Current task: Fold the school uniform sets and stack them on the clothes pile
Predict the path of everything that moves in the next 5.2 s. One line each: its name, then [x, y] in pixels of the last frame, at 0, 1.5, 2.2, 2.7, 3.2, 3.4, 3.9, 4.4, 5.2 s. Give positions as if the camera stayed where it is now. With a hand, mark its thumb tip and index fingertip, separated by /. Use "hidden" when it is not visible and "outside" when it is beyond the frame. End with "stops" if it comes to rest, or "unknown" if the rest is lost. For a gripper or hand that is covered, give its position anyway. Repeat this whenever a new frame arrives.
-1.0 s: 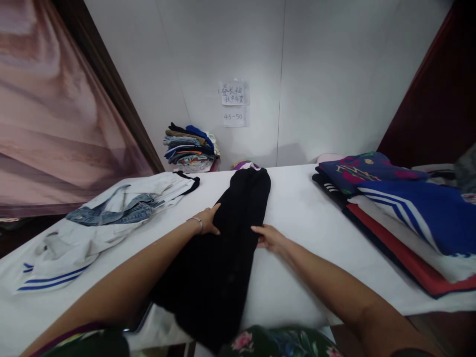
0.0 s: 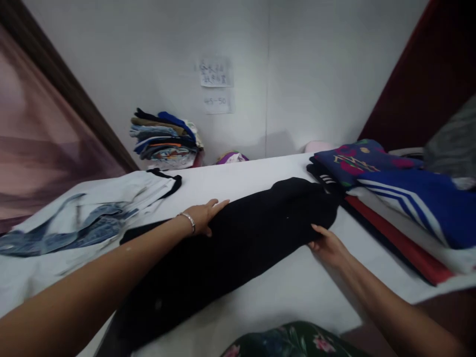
black garment: [238, 243] [253, 234] [243, 233] [246, 236] [242, 237] [256, 237] [259, 239] [248, 240] [251, 241]
left hand: [205, 234]/[227, 200] [242, 239]/[244, 234] [231, 222]/[228, 211] [222, 227]/[224, 220] [227, 224]/[222, 215] [230, 224]/[221, 214] [200, 236]/[192, 228] [197, 235]/[190, 228] [190, 236]/[183, 229]

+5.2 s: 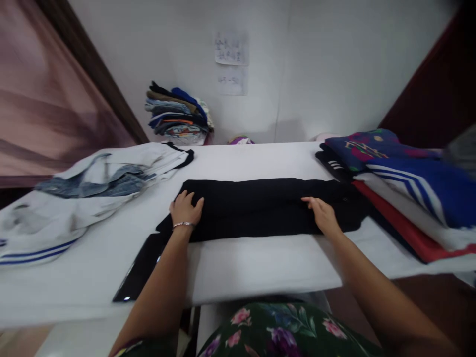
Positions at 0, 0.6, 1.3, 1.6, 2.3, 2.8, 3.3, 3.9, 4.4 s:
black garment: [257, 208] [261, 211] [263, 209] [259, 210] [270, 210] [263, 212] [253, 209] [251, 206] [252, 205]
left hand: [202, 198]/[195, 193] [165, 202]/[171, 203] [178, 208]/[176, 210] [178, 210]/[177, 213] [211, 182]/[210, 181] [210, 183]/[201, 185] [219, 181]/[216, 175] [227, 198]/[229, 189] [227, 197]/[228, 188]
right hand: [312, 200]/[305, 199] [275, 207]/[270, 196] [277, 208]/[272, 202] [271, 206]/[266, 201] [284, 178]/[284, 178] [292, 185]/[300, 187] [308, 177]/[308, 177] [327, 183]/[328, 185] [339, 203]/[335, 195]

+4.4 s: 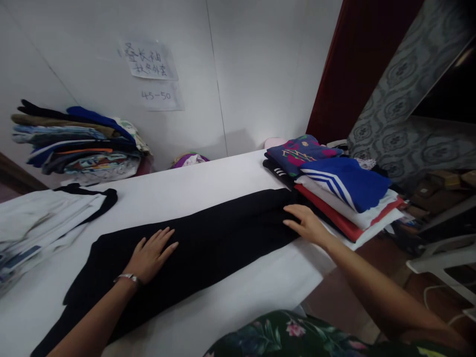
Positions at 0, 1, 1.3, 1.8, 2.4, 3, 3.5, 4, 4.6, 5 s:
black garment: [205, 246] [215, 247] [220, 245] [217, 249] [224, 242] [203, 245] [191, 255] stops
left hand: [172, 245]/[174, 230] [177, 247]/[177, 234] [179, 247]/[177, 234] [179, 248]/[178, 236] [114, 268]/[85, 276] [84, 272]/[74, 270] [139, 252]/[134, 237] [148, 254]/[145, 240] stops
right hand: [288, 217]/[284, 208] [233, 225]/[232, 209] [237, 225]/[237, 211] [212, 244]/[212, 226] [214, 242]/[214, 225] [199, 251]/[198, 231] [205, 247]/[205, 225] [253, 220]/[255, 206] [283, 204]/[277, 200] [278, 209]/[271, 205]

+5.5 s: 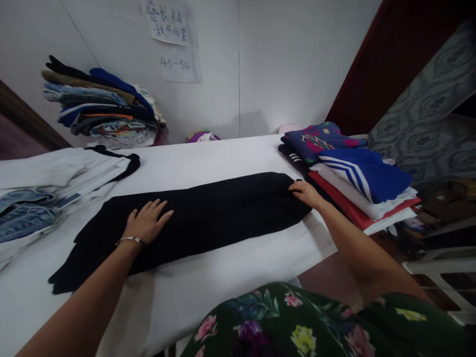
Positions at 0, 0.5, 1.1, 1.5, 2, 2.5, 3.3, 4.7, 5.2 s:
black garment: [208, 216] [210, 217] [213, 215] [212, 216] [207, 216] [215, 217] [235, 213] [263, 197] [268, 185]
right hand: [293, 192]/[286, 191] [283, 200]/[288, 204] [263, 206]/[261, 207] [263, 210]/[262, 213] [296, 199]/[295, 209] [199, 212]/[194, 195] unknown

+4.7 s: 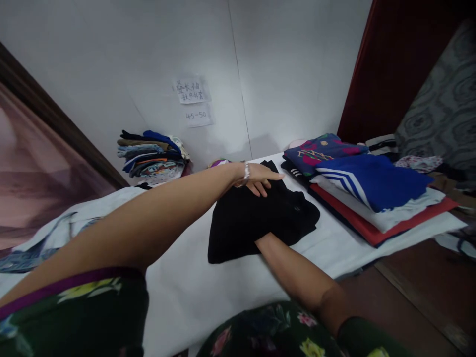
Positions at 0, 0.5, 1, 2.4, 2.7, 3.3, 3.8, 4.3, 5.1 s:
black garment: [253, 213] [254, 202] [250, 200] [260, 214] [262, 211] [263, 215] [265, 216] [268, 222] [265, 221]
left hand: [280, 179]/[275, 179] [236, 229]/[223, 199] [246, 223]/[236, 197] [272, 223]/[278, 205] [271, 226]/[279, 203] [297, 235]/[296, 212] [280, 224]/[278, 212] [250, 209]/[240, 202] [239, 210]/[236, 215]

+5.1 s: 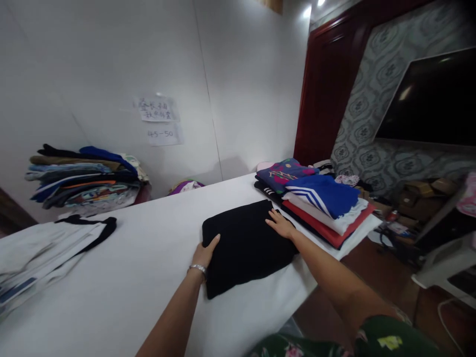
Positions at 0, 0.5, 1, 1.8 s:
black garment: [247, 243] [236, 249] [237, 251] [243, 253]
right hand: [266, 220]/[269, 212] [264, 222]/[267, 215] [235, 219]/[235, 206] [241, 221]/[243, 215]

